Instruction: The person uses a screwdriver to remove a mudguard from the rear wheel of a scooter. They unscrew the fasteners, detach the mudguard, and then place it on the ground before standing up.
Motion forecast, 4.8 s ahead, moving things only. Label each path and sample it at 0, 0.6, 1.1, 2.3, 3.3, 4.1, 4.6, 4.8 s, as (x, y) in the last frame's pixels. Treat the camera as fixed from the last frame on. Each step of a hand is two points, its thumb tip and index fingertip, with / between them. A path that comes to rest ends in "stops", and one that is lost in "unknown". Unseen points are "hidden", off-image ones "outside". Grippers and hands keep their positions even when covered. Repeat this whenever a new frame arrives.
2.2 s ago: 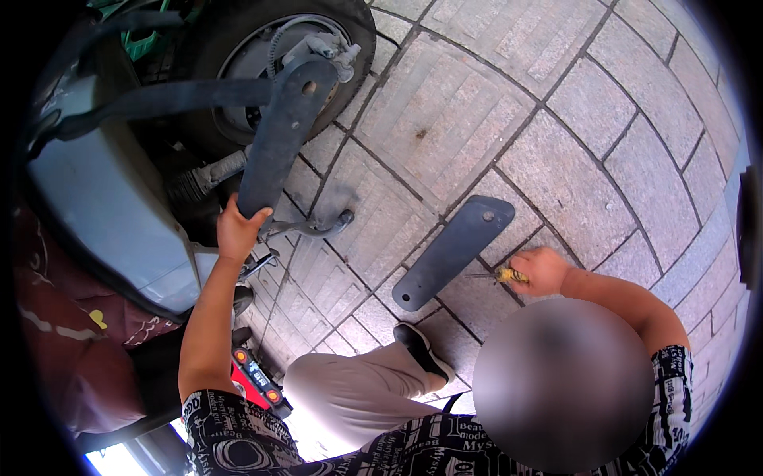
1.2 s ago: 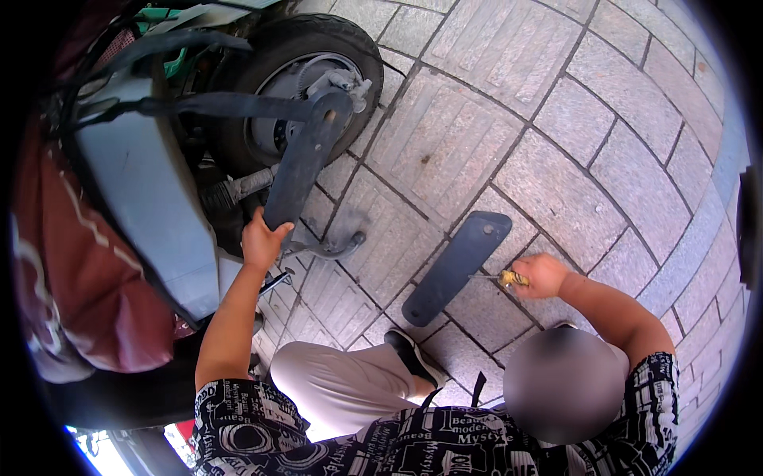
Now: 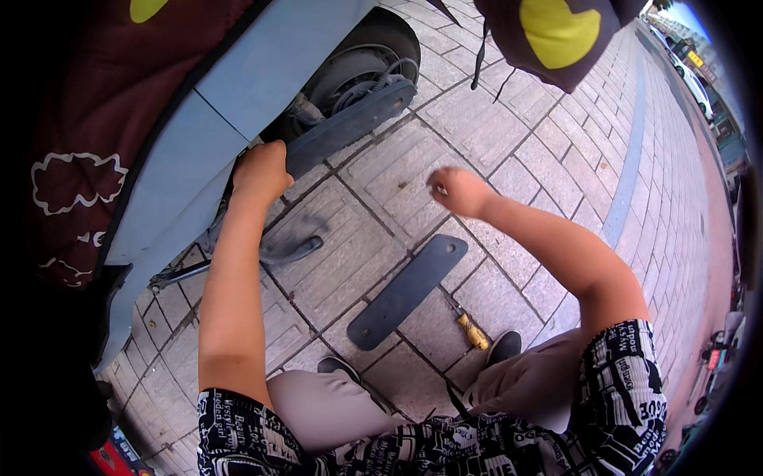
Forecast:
long dark grey plastic guard panel: (347, 126) (350, 129) (313, 145) (329, 152) (324, 148) (326, 148) (322, 152) (316, 155)
left hand: (290, 182)/(278, 161) (299, 179)/(287, 158) (297, 187)/(276, 164) (317, 176)/(305, 174) (314, 172)/(309, 167) (314, 173)/(314, 169) (288, 196)/(274, 202) (277, 199)/(255, 201)
right hand: (438, 190)/(436, 185) (419, 108)/(423, 94) (321, 161)/(294, 133) (318, 166)/(309, 160) (314, 159)/(297, 142) (313, 165)/(298, 145) (312, 168)/(302, 150) (312, 170)/(303, 154)

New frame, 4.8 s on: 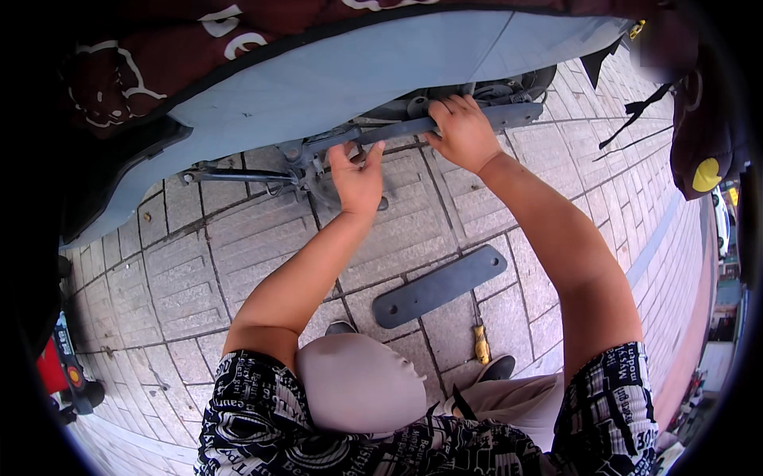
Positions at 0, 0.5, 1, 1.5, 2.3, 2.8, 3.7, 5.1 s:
left hand: (383, 144)/(357, 134) (388, 162)/(372, 153) (389, 163)/(373, 154) (377, 153)/(378, 143) (403, 136)/(405, 129) (396, 134)/(392, 127) (411, 141)/(407, 134) (379, 138)/(369, 130)
right hand: (432, 135)/(435, 116) (440, 146)/(444, 132) (440, 148)/(444, 132) (437, 147)/(441, 132) (438, 149)/(438, 132) (428, 138)/(429, 117) (427, 134)/(427, 108) (444, 135)/(461, 100)

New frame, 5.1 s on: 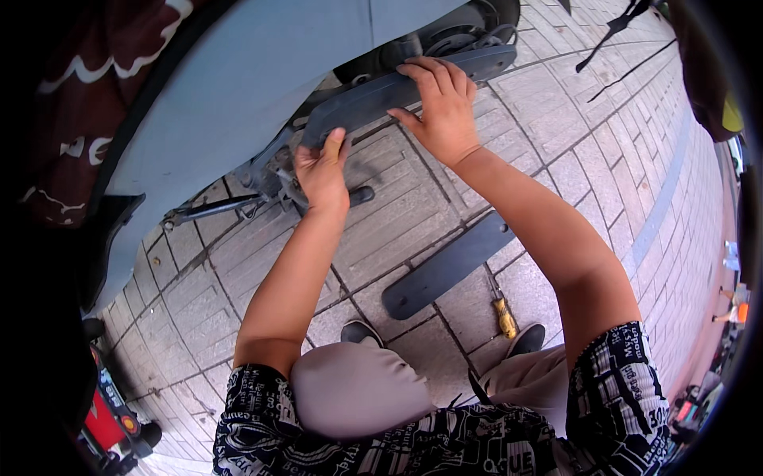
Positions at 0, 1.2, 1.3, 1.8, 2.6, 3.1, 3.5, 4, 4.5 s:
long dark grey plastic guard panel: (403, 88) (401, 96) (399, 96) (386, 96) (376, 98) (406, 84) stops
left hand: (335, 132)/(324, 127) (273, 139)/(281, 137) (274, 139)/(281, 138) (274, 149)/(285, 145) (332, 144)/(325, 139) (323, 140)/(316, 136) (285, 142)/(286, 140) (281, 139)/(288, 135) (287, 134)/(293, 131)
right hand: (400, 110)/(403, 67) (373, 117)/(367, 87) (374, 117)/(368, 88) (372, 112)/(361, 86) (377, 115)/(364, 89) (369, 114)/(354, 81) (373, 116)/(356, 85) (372, 113)/(361, 83) (370, 113)/(368, 83)

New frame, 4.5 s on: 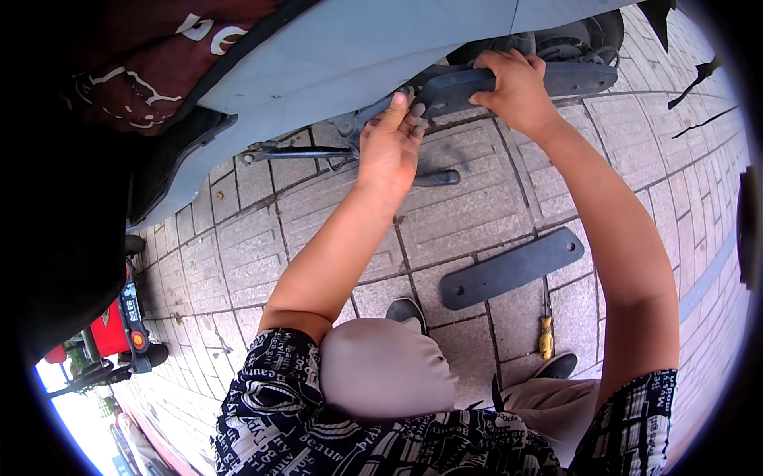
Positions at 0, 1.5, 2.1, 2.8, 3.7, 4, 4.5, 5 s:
yellow-handled screwdriver: (546, 327) (546, 327) (546, 327) (530, 331) (604, 148) (603, 139) stops
left hand: (398, 94)/(402, 94) (426, 107)/(418, 105) (426, 108)/(418, 106) (427, 107)/(418, 107) (441, 103)/(427, 94) stops
right hand: (478, 97)/(481, 68) (560, 117)/(566, 104) (546, 284)/(552, 279) (517, 338)/(528, 336) (596, 159)/(595, 154) (595, 149)/(594, 145) stops

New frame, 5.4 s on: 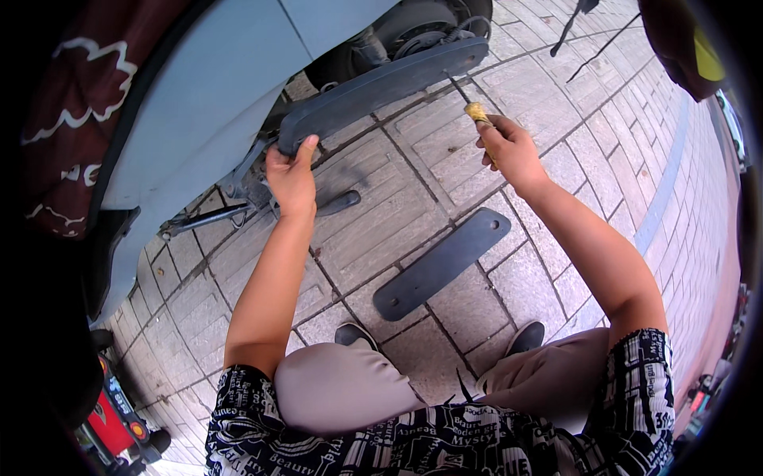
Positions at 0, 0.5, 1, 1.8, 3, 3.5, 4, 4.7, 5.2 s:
yellow-handled screwdriver: (478, 115) (480, 117) (488, 120) (488, 107) (483, 122) (488, 121) (492, 115) stops
right hand: (481, 125)/(478, 124) (479, 126)/(477, 125) (488, 120)/(475, 126) (482, 126)/(488, 107) (487, 121)/(465, 124) (488, 123)/(472, 119) (482, 127)/(480, 125) (485, 128)/(471, 125) (485, 132)/(479, 119)

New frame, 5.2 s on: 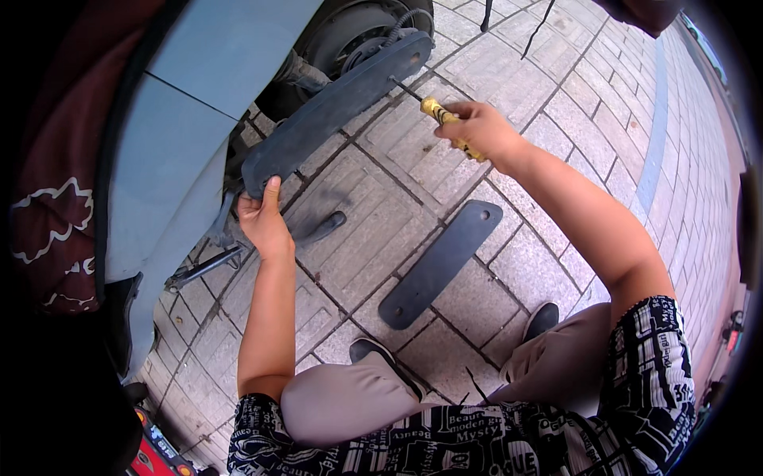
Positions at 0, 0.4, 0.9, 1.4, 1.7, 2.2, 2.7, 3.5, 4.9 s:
long dark grey plastic guard panel: (336, 105) (336, 105) (337, 104) (335, 109) (335, 105) (335, 107) (335, 107) (335, 107) (310, 101)
left hand: (272, 181)/(264, 182) (274, 181)/(266, 183) (273, 181)/(266, 185) (274, 182)/(265, 184) (275, 181)/(266, 184) (275, 181)/(267, 184) (276, 181)/(268, 184) (273, 182)/(266, 183) (253, 183)/(246, 191)
right hand: (443, 129)/(437, 116) (439, 136)/(437, 110) (439, 121)/(427, 120) (438, 118)/(425, 123) (433, 133)/(431, 111) (440, 131)/(439, 116) (447, 131)/(440, 100) (453, 128)/(442, 91) (427, 109)/(418, 116)

